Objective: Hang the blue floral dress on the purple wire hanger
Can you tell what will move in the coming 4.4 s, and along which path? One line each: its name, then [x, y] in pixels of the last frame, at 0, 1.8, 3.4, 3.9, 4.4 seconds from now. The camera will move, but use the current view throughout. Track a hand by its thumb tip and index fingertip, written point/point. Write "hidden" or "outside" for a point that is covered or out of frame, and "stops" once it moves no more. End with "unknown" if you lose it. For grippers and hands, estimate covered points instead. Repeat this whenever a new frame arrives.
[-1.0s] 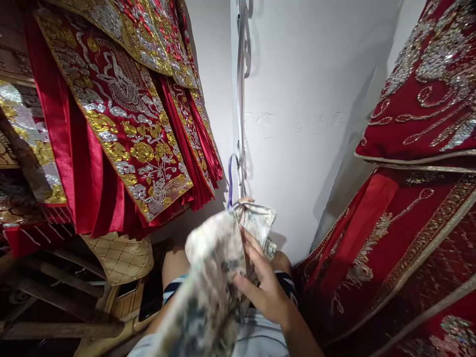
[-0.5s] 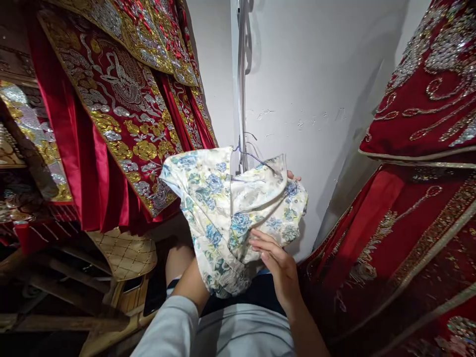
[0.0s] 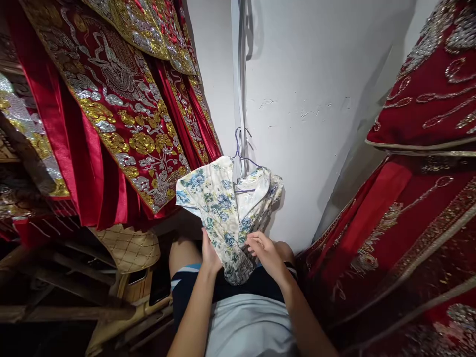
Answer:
blue floral dress: [231, 216] [239, 215] [254, 237] [251, 244] [248, 250]
left hand: [211, 225]/[230, 224] [229, 198]/[228, 189] [291, 241]/[296, 244] unknown
right hand: [248, 236]/[246, 239] [235, 171]/[234, 180] unknown

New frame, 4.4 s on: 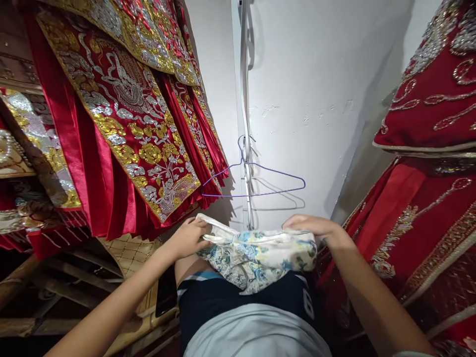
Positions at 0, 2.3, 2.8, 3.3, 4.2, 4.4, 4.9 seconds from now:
blue floral dress: [257, 256] [253, 219] [226, 259] [208, 266] [258, 219] [252, 208] [249, 223]
purple wire hanger: [248, 178] [244, 169] [227, 198] [206, 233] [270, 175] [267, 165] [252, 177]
left hand: [212, 241]/[211, 238] [213, 176]/[216, 180] unknown
right hand: [288, 214]/[288, 224] [305, 165]/[303, 167] [261, 229]/[240, 225] [280, 211]/[273, 218] [326, 194]/[321, 194] [318, 183]/[314, 184] [310, 212]/[313, 209]

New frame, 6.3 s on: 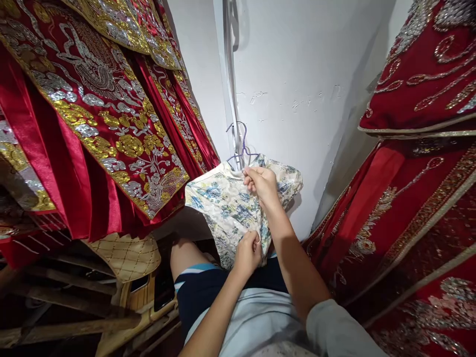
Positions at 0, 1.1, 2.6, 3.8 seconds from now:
blue floral dress: [239, 206] [247, 210] [254, 235] [246, 222]
purple wire hanger: [242, 161] [242, 161] [242, 161] [248, 168]
left hand: [257, 245]/[258, 247] [198, 210]/[201, 212] [224, 242]/[225, 240] [214, 177]/[219, 178]
right hand: [244, 168]/[244, 175] [255, 218]/[260, 224] [270, 199]/[267, 196] [284, 186]/[292, 166]

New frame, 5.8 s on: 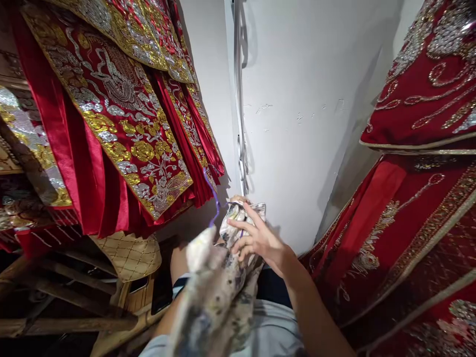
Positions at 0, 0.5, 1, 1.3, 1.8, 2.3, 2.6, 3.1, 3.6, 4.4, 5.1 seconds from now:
blue floral dress: [219, 278] [225, 242] [228, 224] [231, 217] [233, 219] [240, 211] [238, 213] [239, 221] [249, 209] [247, 246] [256, 268]
right hand: [260, 246]/[245, 205] [292, 224]/[268, 226] [247, 239]/[254, 250] [245, 241]/[248, 252] [256, 246]/[262, 252] [242, 225]/[244, 233] [240, 174]/[238, 180] [243, 181]/[244, 189] [251, 219]/[254, 225] unknown

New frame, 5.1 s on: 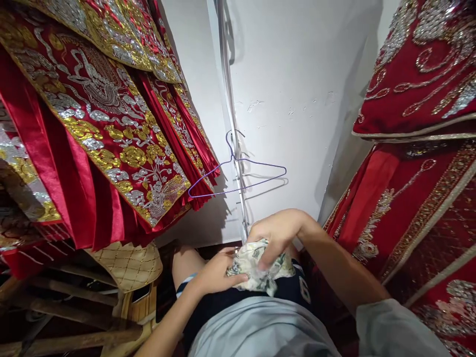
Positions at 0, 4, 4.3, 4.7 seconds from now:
blue floral dress: [259, 266] [240, 210] [238, 208] [236, 213]
purple wire hanger: [237, 175] [253, 172] [242, 172] [241, 177]
right hand: [269, 277]/[267, 267] [282, 180]/[284, 182] [273, 170]/[277, 173] [250, 215]/[246, 204]

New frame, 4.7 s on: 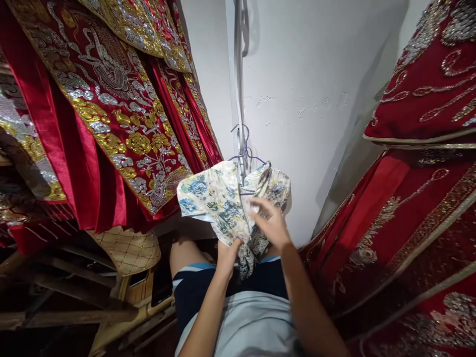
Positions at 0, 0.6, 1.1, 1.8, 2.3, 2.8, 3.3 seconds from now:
blue floral dress: [237, 208] [234, 211] [241, 207] [242, 209] [244, 206] [242, 209] [245, 214]
left hand: [241, 239]/[234, 226] [224, 238]/[221, 235] [248, 238]/[248, 241] [248, 241]/[251, 244] [256, 239]/[257, 242] [233, 159]/[234, 161] [201, 202]/[204, 204]
right hand: [251, 211]/[248, 200] [242, 237]/[251, 244] [247, 221]/[243, 224] [244, 236]/[254, 242] [247, 161]/[247, 171] [246, 178]/[251, 187] [254, 219]/[258, 225]

